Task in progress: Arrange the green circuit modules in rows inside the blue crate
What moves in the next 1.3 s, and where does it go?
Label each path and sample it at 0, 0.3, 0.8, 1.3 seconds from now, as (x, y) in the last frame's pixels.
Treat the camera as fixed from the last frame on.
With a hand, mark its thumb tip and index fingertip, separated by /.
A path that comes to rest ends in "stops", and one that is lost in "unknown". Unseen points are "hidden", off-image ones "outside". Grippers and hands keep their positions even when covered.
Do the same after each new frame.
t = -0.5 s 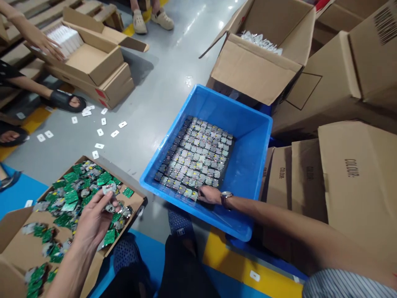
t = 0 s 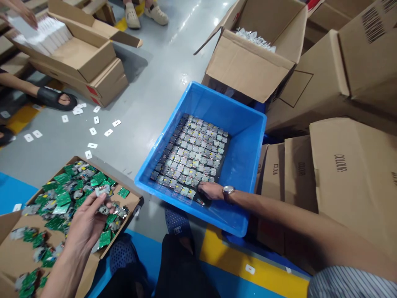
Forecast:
right hand: (206, 195)/(200, 192) (205, 191)/(202, 185) (208, 194)/(209, 191) (204, 197)/(205, 198)

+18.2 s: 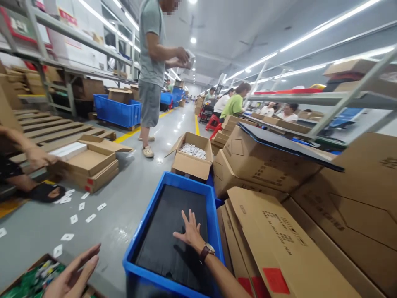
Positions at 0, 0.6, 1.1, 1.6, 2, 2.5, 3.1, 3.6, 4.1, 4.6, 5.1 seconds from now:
green circuit module: hidden hidden hidden hidden hidden hidden outside (168, 215) (166, 199) (164, 200) (166, 202)
left hand: (98, 254)/(100, 244) (101, 256)/(101, 251) (98, 264)/(97, 260) outside outside outside outside outside unknown
right hand: (175, 234)/(182, 209) (167, 260)/(166, 224) (159, 244)/(162, 229) (153, 289)/(147, 273) outside outside outside (165, 204)/(164, 206) (164, 198)/(166, 194) (163, 201)/(163, 196) (164, 201)/(165, 197)

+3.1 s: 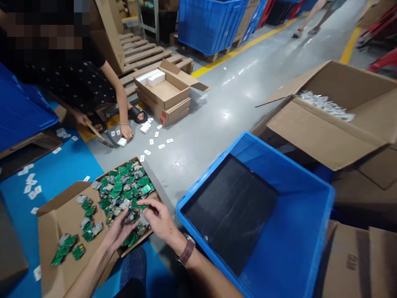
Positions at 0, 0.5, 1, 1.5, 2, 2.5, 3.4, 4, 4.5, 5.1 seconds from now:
green circuit module: (143, 212) (229, 179) (230, 160) (227, 161) (229, 164) (227, 162) (229, 159) (234, 158) stops
small bunch of green circuit modules: hidden (143, 211) (145, 212) (147, 213) (146, 214) (146, 214) (149, 204) (197, 191) (233, 173) (241, 171)
left hand: (131, 208)/(134, 205) (145, 207)/(142, 211) unknown
right hand: (146, 208)/(140, 202) (235, 169)/(232, 169) (231, 159)/(235, 155) (229, 161)/(230, 156) (230, 162)/(232, 159) (230, 162)/(231, 156) (232, 158)/(232, 150) (193, 192)/(189, 177) (226, 172)/(228, 169) (237, 173)/(243, 168)

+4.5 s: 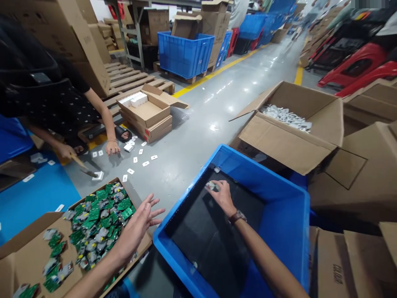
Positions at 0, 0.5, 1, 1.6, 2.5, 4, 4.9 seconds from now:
small bunch of green circuit modules: (212, 186) (224, 182) (222, 181) (225, 176) hidden (220, 176) (220, 176)
handful of green circuit modules: hidden hidden hidden hidden hidden (103, 243) (118, 219)
left hand: (148, 200)/(152, 192) (144, 199)/(152, 195) (148, 200)/(158, 205) (148, 203)/(155, 206) (109, 236)/(109, 225) (98, 222)/(116, 227) (124, 214)/(130, 206)
right hand: (206, 186)/(209, 182) (221, 185)/(226, 179) (218, 182)/(226, 176) (224, 177)/(228, 174) (206, 178)/(208, 170) (120, 240)/(112, 221) (124, 220)/(129, 206)

